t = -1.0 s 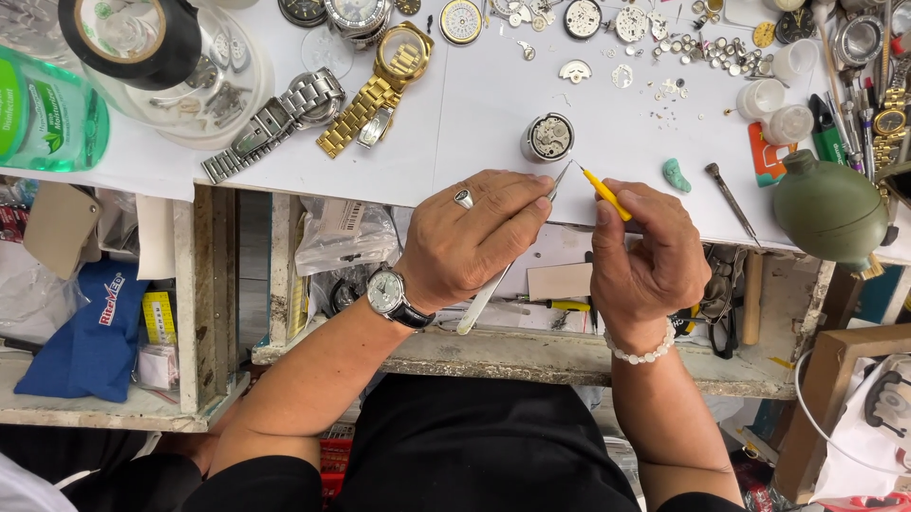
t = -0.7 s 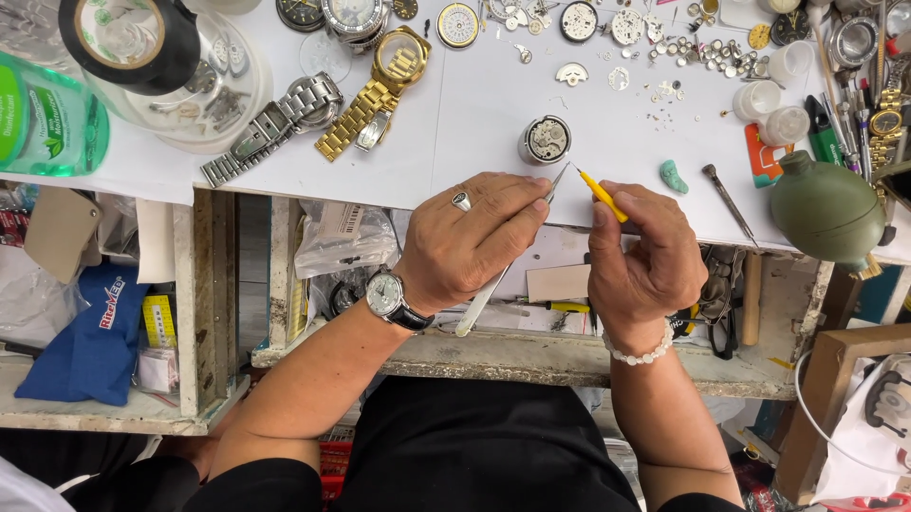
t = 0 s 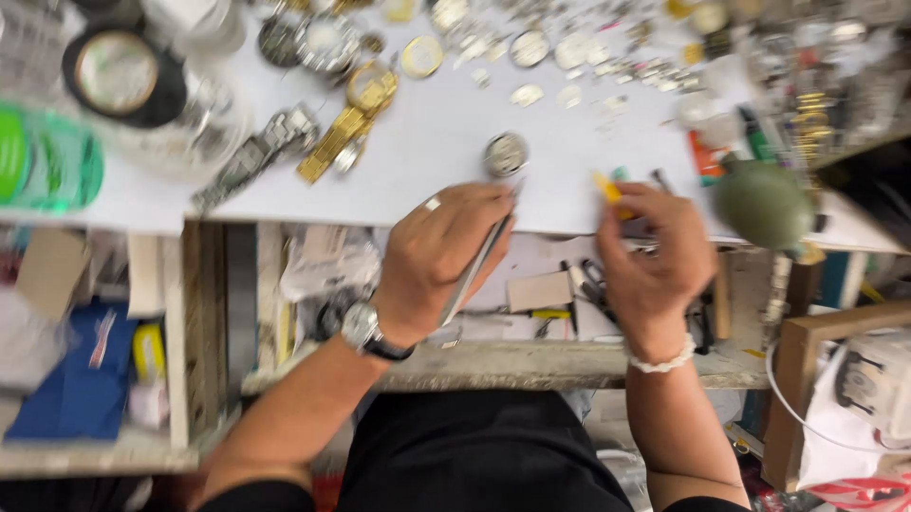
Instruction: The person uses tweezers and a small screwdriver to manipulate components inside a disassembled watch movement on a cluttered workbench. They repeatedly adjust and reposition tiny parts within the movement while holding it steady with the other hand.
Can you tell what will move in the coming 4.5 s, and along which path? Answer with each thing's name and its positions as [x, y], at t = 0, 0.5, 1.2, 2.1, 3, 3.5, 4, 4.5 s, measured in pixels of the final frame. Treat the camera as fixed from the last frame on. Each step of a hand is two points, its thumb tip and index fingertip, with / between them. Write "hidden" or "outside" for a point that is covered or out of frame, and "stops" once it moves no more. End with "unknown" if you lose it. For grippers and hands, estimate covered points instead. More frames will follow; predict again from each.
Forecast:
metal tweezers: [481, 256] [476, 277] [463, 316] [611, 251] [592, 248] [620, 246] [596, 237] [589, 228]
left hand: [508, 215]/[507, 208] [525, 243]/[507, 231] [533, 284]/[513, 258] [514, 180]/[488, 64] [506, 178]/[489, 73] [513, 194]/[487, 68] [509, 186]/[484, 71] [508, 183]/[484, 70]
right hand: [614, 198]/[619, 202] outside [854, 291]/[866, 304] [585, 233]/[597, 215] [565, 230]/[572, 216] [597, 238]/[608, 216] [567, 224]/[575, 206] [559, 216]/[566, 199]

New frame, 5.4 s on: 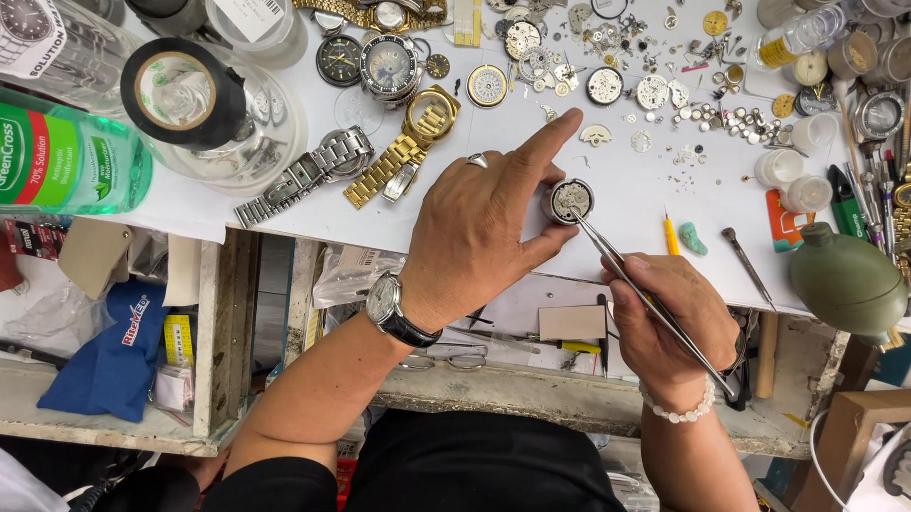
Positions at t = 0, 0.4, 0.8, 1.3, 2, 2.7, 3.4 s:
metal tweezers: [653, 304] [654, 306] [667, 312] [691, 322] outside [686, 329] [668, 306]
watch movement in round holder: [571, 201] [569, 201] [575, 199] [593, 207] [592, 210] [578, 205] [578, 199]
left hand: [565, 228]/[567, 125] [564, 227]/[566, 123] [583, 232]/[576, 125] [588, 230]/[598, 132] [582, 235]/[597, 137] [580, 236]/[578, 133] [577, 226]/[575, 122]
right hand: [622, 284]/[633, 266] [620, 285]/[631, 267] [629, 290]/[640, 270] [654, 306]/[672, 288] outside [650, 298]/[664, 280] [630, 276]/[638, 260]

